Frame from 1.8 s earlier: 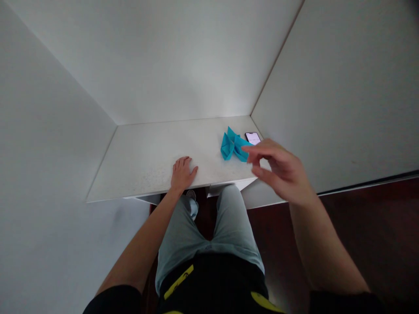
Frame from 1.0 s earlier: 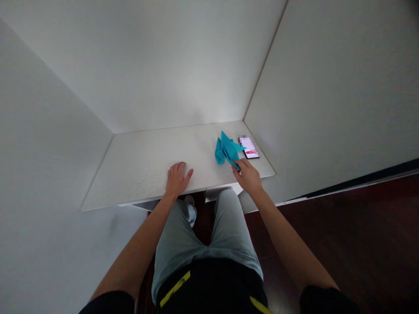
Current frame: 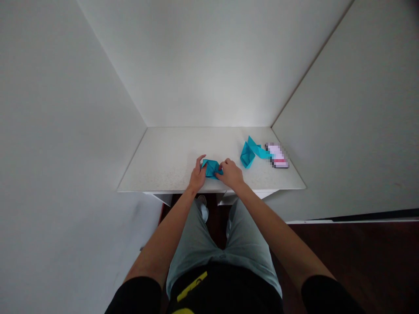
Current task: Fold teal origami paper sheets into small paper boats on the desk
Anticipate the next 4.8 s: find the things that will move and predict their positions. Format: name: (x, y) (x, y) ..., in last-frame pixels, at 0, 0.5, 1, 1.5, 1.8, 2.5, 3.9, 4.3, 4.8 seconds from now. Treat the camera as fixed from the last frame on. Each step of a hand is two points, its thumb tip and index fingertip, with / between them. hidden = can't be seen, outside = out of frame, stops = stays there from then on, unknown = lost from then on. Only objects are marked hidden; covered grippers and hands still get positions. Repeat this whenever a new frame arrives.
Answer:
teal origami paper: (211, 167) (212, 168) (215, 170) (215, 171) (214, 168) (212, 164) (236, 161) (239, 161) (233, 165)
left hand: (205, 164)/(206, 156) (207, 163)/(209, 162) (207, 162)/(208, 160) (211, 164)/(209, 165) (212, 165)/(210, 163) (217, 164)/(217, 158) (219, 158)/(223, 162) (231, 179)/(228, 165) (222, 173)/(226, 168)
right hand: (216, 173)/(219, 170) (215, 165)/(217, 165) (221, 167)/(221, 169) (211, 165)/(213, 165) (213, 163)/(212, 166) (217, 154)/(220, 157) (243, 162)/(242, 166) (237, 163)/(235, 163) (226, 174)/(232, 174)

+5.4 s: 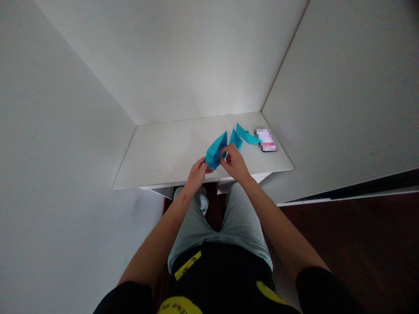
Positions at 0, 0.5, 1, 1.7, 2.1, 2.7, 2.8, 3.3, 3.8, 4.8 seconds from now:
teal origami paper: (217, 152) (222, 153) (224, 151) (219, 157) (214, 160) (211, 157) (211, 157) (210, 157) (210, 155) (216, 159)
left hand: (209, 161)/(213, 159) (211, 163)/(213, 156) (215, 167)/(210, 154) (217, 173)/(208, 151) (208, 162)/(209, 156) (200, 158)/(202, 160) (201, 159)/(203, 160) (201, 158)/(204, 163) (199, 156)/(203, 160) (197, 161)/(192, 154)
right hand: (220, 157)/(218, 154) (213, 166)/(215, 164) (216, 159)/(215, 163) (219, 157)/(220, 163) (215, 159)/(212, 158) (219, 163)/(215, 157) (216, 163)/(212, 156) (214, 166)/(212, 159) (214, 162)/(212, 160) (226, 166)/(226, 168)

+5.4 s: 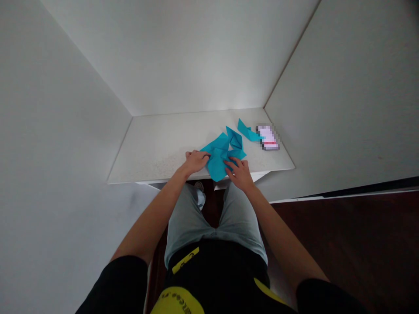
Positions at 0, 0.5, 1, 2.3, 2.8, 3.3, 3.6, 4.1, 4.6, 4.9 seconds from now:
teal origami paper: (221, 156) (220, 156) (216, 156) (208, 157) (209, 158) (206, 159) (204, 161) (206, 163) (198, 160) (201, 161)
left hand: (207, 156)/(210, 157) (208, 156)/(208, 156) (203, 159)/(205, 159) (193, 159)/(186, 152) (214, 166)/(208, 151) (207, 171)/(197, 150) (201, 177)/(198, 158) (194, 159)/(195, 161) (172, 140)/(171, 137) (203, 161)/(195, 148)
right hand: (226, 168)/(223, 162) (226, 168)/(222, 163) (222, 157)/(226, 144) (223, 160)/(223, 148) (218, 164)/(211, 156) (213, 160)/(216, 147) (212, 160)/(215, 148) (217, 160)/(218, 143) (213, 163)/(216, 144) (213, 163)/(212, 157)

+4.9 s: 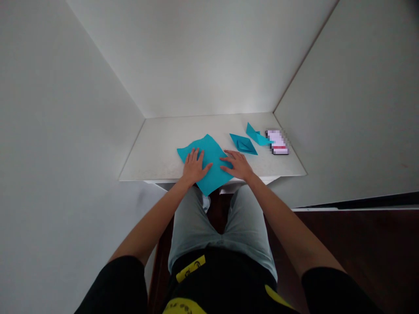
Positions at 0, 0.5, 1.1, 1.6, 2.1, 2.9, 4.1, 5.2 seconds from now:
teal origami paper: (208, 163) (208, 165) (209, 164) (209, 165) (201, 157) (159, 151) stops
teal origami paper: (244, 145) (244, 145) (244, 145) (244, 145) (244, 145) (242, 142) (219, 160) (219, 157)
left hand: (211, 164)/(203, 151) (210, 169)/(209, 153) (206, 154)/(199, 144) (202, 152)/(190, 142) (201, 162)/(195, 148) (175, 158)/(167, 150) (215, 156)/(216, 151) (215, 153)/(217, 155)
right hand: (221, 166)/(220, 160) (209, 159)/(209, 151) (207, 153)/(213, 141) (207, 154)/(213, 141) (209, 168)/(206, 155) (242, 148)/(245, 144) (220, 158)/(220, 160) (227, 148)/(229, 150)

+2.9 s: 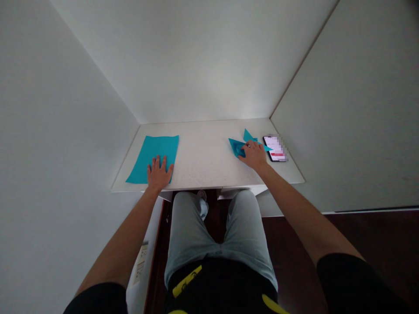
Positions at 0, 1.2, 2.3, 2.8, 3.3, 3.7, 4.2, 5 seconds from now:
teal origami paper: (239, 148) (216, 168) (216, 166) (213, 166) (215, 166) (212, 164) stops
left hand: (171, 165)/(163, 157) (212, 164)/(213, 158) (212, 161)/(214, 162) (204, 157)/(208, 162) (207, 157)/(207, 160) (204, 155)/(205, 159) (205, 155)/(207, 159) (208, 157)/(210, 160)
right hand: (239, 155)/(242, 150) (217, 167)/(217, 168) (224, 156)/(226, 158) (219, 162)/(222, 160) (219, 162)/(221, 160) (209, 172)/(210, 166) (210, 169)/(210, 165) (215, 171)/(214, 169)

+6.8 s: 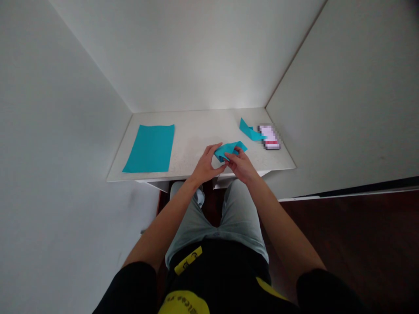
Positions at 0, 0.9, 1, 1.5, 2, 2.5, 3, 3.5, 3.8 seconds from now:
teal origami paper: (228, 151) (228, 154) (228, 153) (226, 154) (213, 152) (224, 151) (220, 152) stops
left hand: (224, 166)/(222, 146) (210, 154)/(216, 158) (210, 154)/(216, 159) (212, 156)/(215, 156) (205, 161)/(194, 144) (217, 164)/(216, 153) (217, 168)/(212, 150) (216, 169)/(213, 151) (210, 168)/(206, 152)
right hand: (225, 152)/(232, 147) (214, 161)/(212, 157) (213, 159)/(212, 158) (214, 165)/(210, 166) (219, 169)/(218, 168) (239, 164)/(237, 161) (230, 160)/(228, 150) (230, 161)/(231, 149) (234, 161)/(236, 148)

